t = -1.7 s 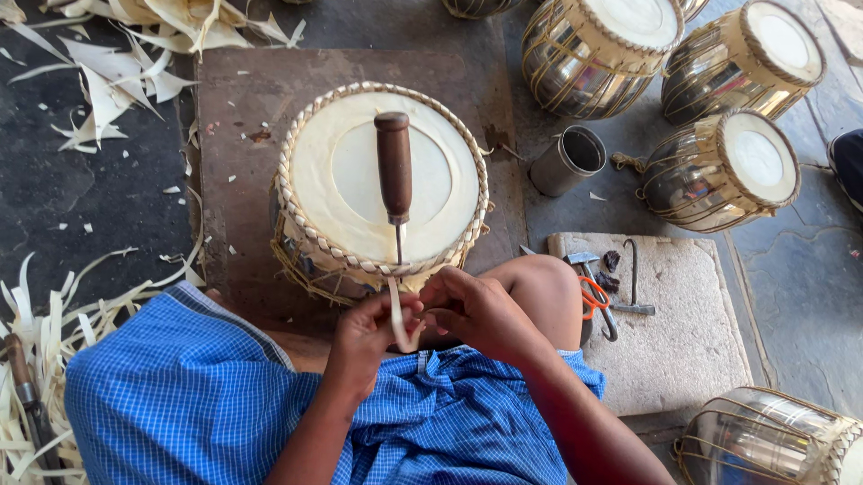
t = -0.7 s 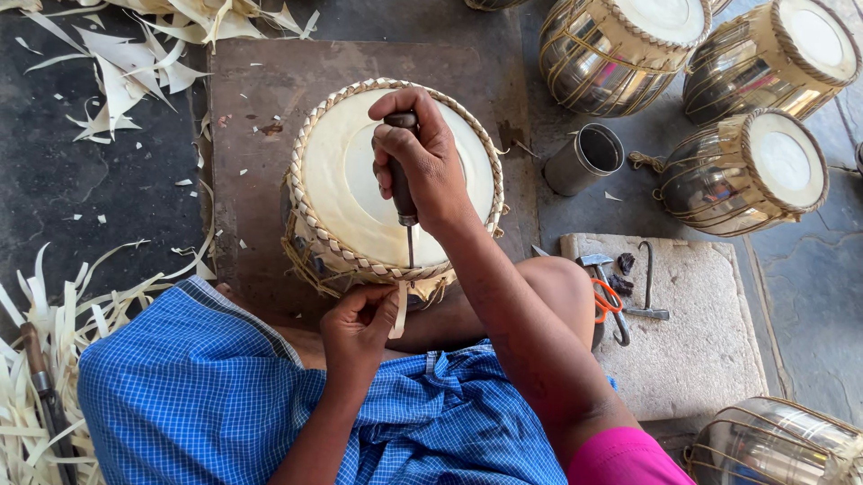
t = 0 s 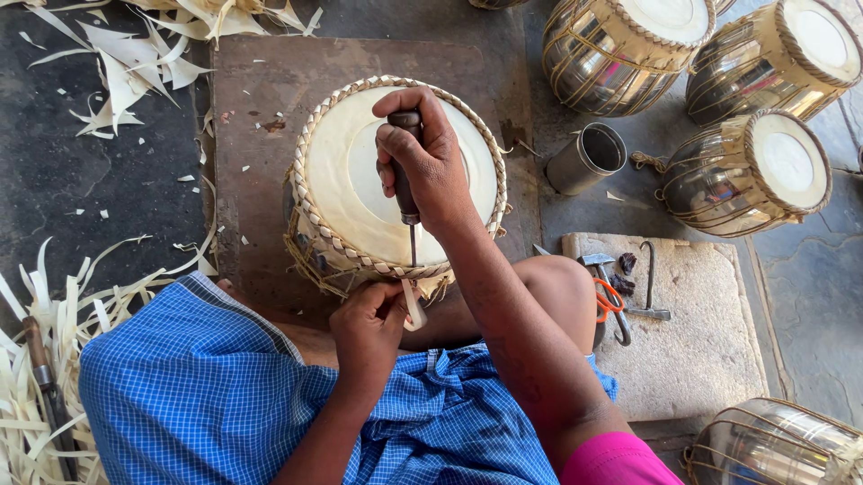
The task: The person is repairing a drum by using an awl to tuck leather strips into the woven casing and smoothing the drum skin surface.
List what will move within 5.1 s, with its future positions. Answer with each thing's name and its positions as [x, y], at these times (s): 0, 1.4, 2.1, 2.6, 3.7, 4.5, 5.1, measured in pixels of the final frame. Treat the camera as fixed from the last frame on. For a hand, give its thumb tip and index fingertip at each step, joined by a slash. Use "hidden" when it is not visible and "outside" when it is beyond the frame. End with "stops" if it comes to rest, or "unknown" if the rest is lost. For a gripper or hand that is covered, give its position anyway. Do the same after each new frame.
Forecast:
wooden-handled awl: [407, 189] [520, 54] [460, 405] stops
pale leather strip: [413, 307] [425, 191] [419, 171] stops
pale leather strip: hidden [432, 316] [435, 288] [435, 288] [451, 220] [480, 278] [452, 210]
left hand: [408, 293]/[405, 287] [418, 289]/[449, 276] [431, 267]/[427, 246] [432, 269]/[428, 247] [428, 272]/[427, 251] [437, 280]/[421, 270] [444, 293]/[431, 284]
right hand: [382, 132]/[382, 113] outside/[508, 26] [463, 259]/[443, 247] [459, 263]/[436, 251] [469, 202]/[472, 192] [440, 255]/[438, 246] [545, 195]/[552, 175]

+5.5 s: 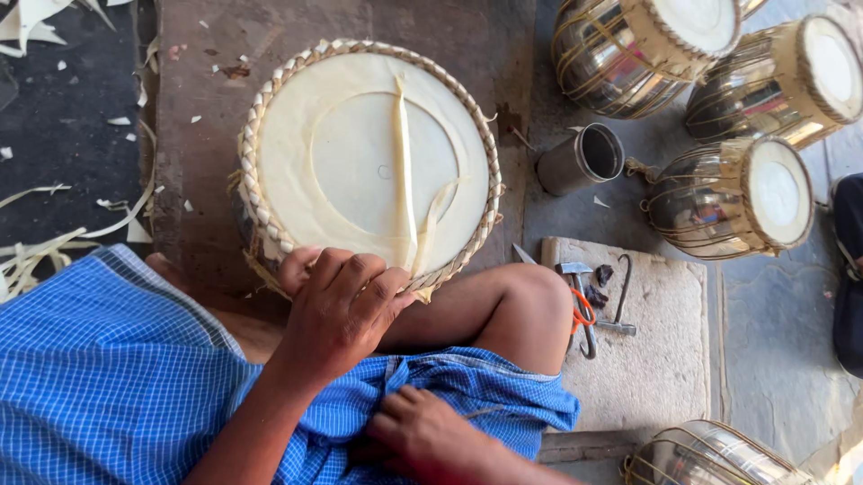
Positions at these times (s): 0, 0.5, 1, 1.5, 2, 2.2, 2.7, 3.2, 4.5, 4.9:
wooden-handled awl: [474, 360] [577, 248] [534, 260] [538, 327] [502, 369] [483, 366] [487, 372] [448, 365] [456, 344] [456, 344]
pale leather strip: [403, 172] [403, 172] [403, 172] [403, 172] [403, 172] [403, 172] [403, 172] [403, 172] [459, 274] [509, 271]
left hand: [408, 298]/[402, 278] [410, 304]/[406, 279] [414, 307]/[404, 285] [409, 309]/[406, 293] [407, 305]/[409, 294] [416, 296]/[408, 283] [412, 303]/[402, 288] [411, 290]/[406, 277] [418, 240]/[425, 228] [449, 263]/[438, 260]
right hand: [386, 467]/[370, 434] [657, 217]/[679, 196] [592, 240]/[628, 230] [568, 359]/[533, 316] [501, 397]/[492, 357] [478, 402]/[476, 345] [483, 412]/[473, 343] [442, 399]/[448, 340] [455, 296]/[443, 304] [520, 312]/[514, 289]

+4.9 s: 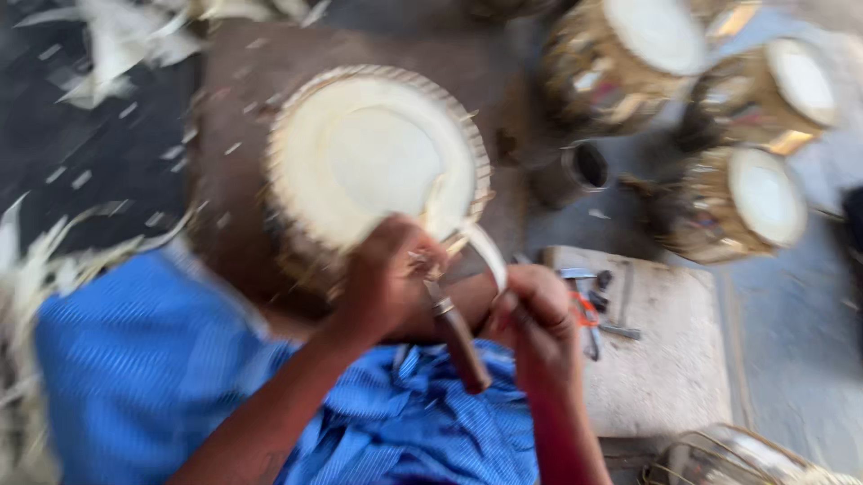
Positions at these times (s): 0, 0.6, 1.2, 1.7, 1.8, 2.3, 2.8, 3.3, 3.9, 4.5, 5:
wooden-handled awl: [452, 326] [458, 337] [437, 320] [438, 333] [475, 347] [444, 440] [444, 440] [444, 440] [444, 440] [623, 276] [506, 200]
pale leather strip: [488, 253] [438, 223] [392, 195] [426, 227] [420, 228] [412, 249] [409, 309] [461, 295] [433, 338] [428, 310] [428, 310]
left hand: [443, 257]/[432, 253] [462, 279]/[449, 271] [396, 230]/[379, 233] [421, 256]/[403, 250] [417, 258]/[400, 252] [398, 273]/[394, 269] [392, 278]/[383, 273] [387, 300]/[392, 264] [401, 289]/[397, 244] [413, 296]/[403, 274] [409, 305]/[409, 290]
right hand: [509, 301]/[504, 281] [475, 295]/[462, 255] [423, 327]/[418, 289] [444, 323]/[413, 298] [460, 371]/[456, 327] [417, 312]/[400, 324] [457, 317]/[431, 345] [546, 317]/[510, 342] [475, 419]/[490, 409] [708, 275]/[711, 234] [578, 178]/[585, 161]

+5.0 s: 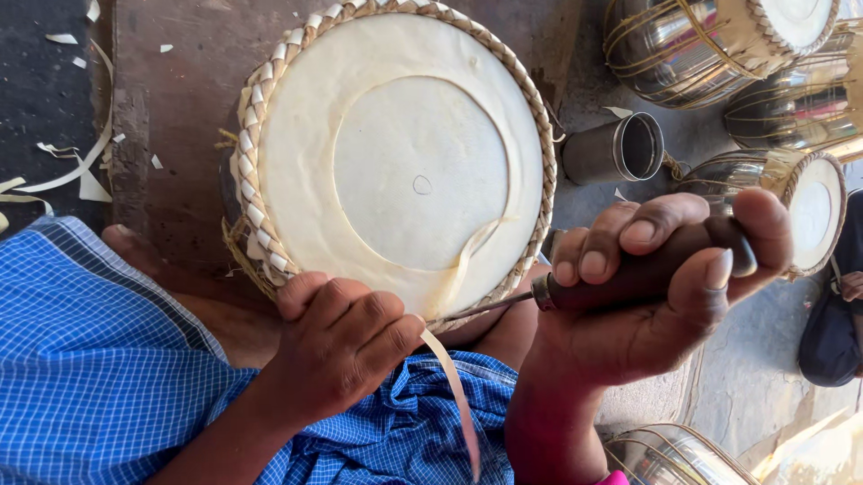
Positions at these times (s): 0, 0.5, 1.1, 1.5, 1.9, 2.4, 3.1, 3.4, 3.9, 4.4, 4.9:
wooden-handled awl: [607, 278] [531, 209] [587, 313] [575, 316] [560, 403] [552, 394] [430, 366] [434, 367] [438, 390] [438, 390] [429, 362]
drum with white braided rim: [394, 164] [393, 167] [388, 179] [387, 185] [393, 182] [382, 162] [394, 169] [391, 159] [401, 173] stops
pale leather strip: [465, 259] [465, 259] [465, 259] [465, 259] [465, 259] [465, 259] [465, 259] [459, 297] [484, 306] [461, 298] [439, 255]
left hand: [413, 337]/[418, 324] [414, 347]/[418, 327] [399, 348]/[410, 333] [404, 361]/[409, 346] [413, 358]/[419, 345] [419, 320]/[431, 311] [421, 306]/[427, 294] [466, 232]/[453, 237] [441, 275]/[448, 270] [467, 330]/[443, 330] [428, 266]/[414, 257]
right hand: [725, 268]/[729, 226] [561, 129]/[601, 105] [603, 327]/[607, 275] [607, 343]/[550, 297] [580, 425]/[568, 383] [548, 416]/[549, 371] [426, 371]/[432, 312] [423, 362]/[431, 301] [504, 274]/[462, 273] [471, 315]/[456, 268] [410, 366]/[413, 310]

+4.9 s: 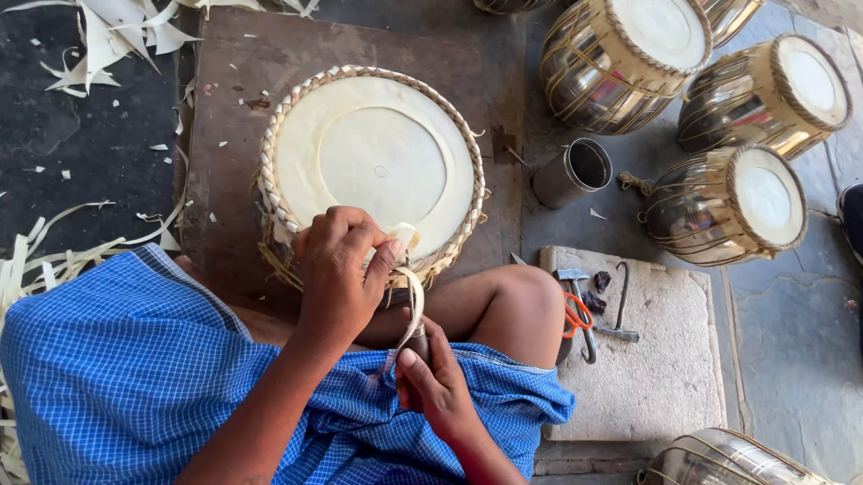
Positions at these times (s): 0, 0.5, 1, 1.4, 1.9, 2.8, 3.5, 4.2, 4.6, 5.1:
wooden-handled awl: [415, 337] [413, 335] [411, 337] [408, 340] [449, 465] [449, 465] [445, 353] [442, 239] [450, 228] [419, 242]
drum with white braided rim: [371, 176] [370, 176] [370, 175] [371, 176] [369, 175] [369, 171] [340, 163] [339, 146] [349, 148] [350, 146]
pale leather strip: [405, 236] [404, 234] [405, 234] [410, 240] [400, 273] [388, 253] outside stops
left hand: [399, 246]/[388, 242] [396, 247]/[384, 244] [405, 249]/[391, 252] [418, 262]/[401, 261] [384, 272]/[382, 262] [381, 300]/[379, 269] [354, 148]/[328, 165] [392, 162]/[356, 129] [404, 175]/[367, 143] [407, 175]/[389, 158]
right hand: [405, 352]/[407, 311] [402, 348]/[406, 311] [399, 349]/[404, 313] [390, 352]/[396, 319] [454, 406]/[453, 377] [468, 308]/[469, 318] [493, 377]/[491, 338] [436, 258]/[446, 215] [449, 250]/[450, 203] [409, 278]/[431, 217]

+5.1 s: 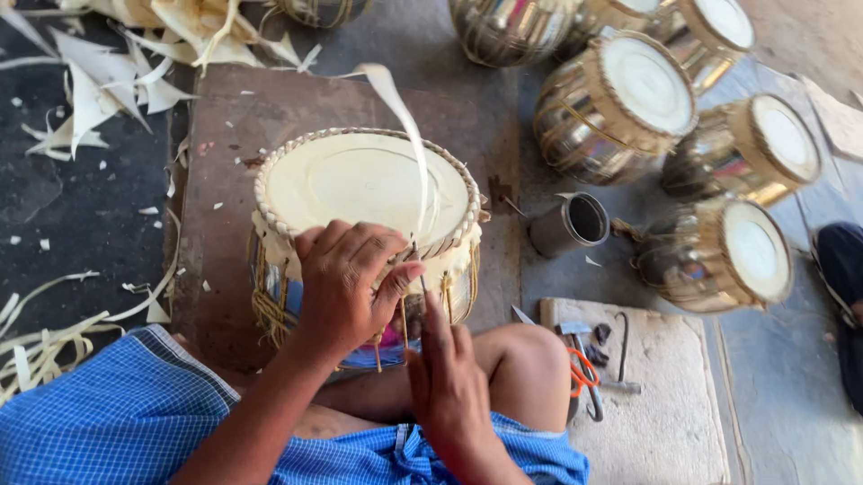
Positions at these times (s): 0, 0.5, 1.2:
wooden-handled awl: [431, 321] [426, 402] [426, 402]
drum with white braided rim: [365, 236] [387, 278] [389, 282]
pale leather strip: [410, 128] [441, 357] [427, 286]
left hand: [425, 264]/[405, 244] [428, 350]/[432, 337] [439, 334]/[439, 312]
right hand: [419, 354]/[444, 294] [447, 353]/[431, 360] [453, 315]/[457, 303]

